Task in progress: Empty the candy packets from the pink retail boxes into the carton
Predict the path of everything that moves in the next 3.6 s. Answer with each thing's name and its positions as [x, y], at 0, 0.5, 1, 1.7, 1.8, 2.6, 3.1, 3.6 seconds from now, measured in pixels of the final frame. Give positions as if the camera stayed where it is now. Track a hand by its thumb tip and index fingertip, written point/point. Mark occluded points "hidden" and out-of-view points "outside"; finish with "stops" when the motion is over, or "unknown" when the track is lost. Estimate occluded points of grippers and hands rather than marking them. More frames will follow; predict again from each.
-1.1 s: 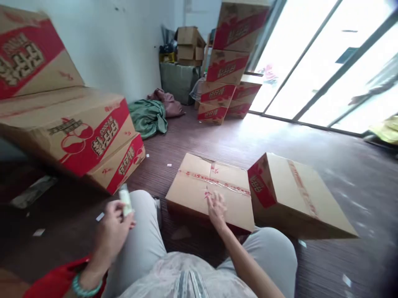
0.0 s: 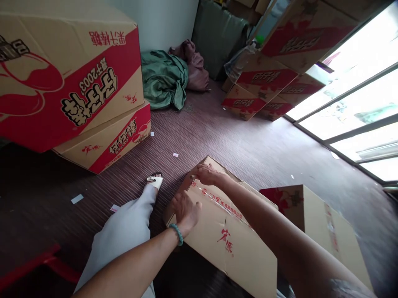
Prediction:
small pale green utility knife: [195, 175] [191, 181] [194, 180] [198, 180] [198, 184] [230, 211] [263, 236] [279, 244]
left hand: [195, 202]/[186, 196] [202, 209]/[198, 204] [203, 206]/[191, 193] [192, 196]/[186, 191] [191, 196]/[186, 192] [194, 190]/[184, 187] [201, 190]/[188, 187] [201, 190]/[186, 188]
right hand: [195, 176]/[194, 178] [190, 180]/[191, 184] [189, 180]/[190, 183] [202, 187]/[197, 184] [205, 189]/[201, 187] [237, 217]/[231, 214] [271, 241]/[264, 239] [281, 242]/[278, 250]

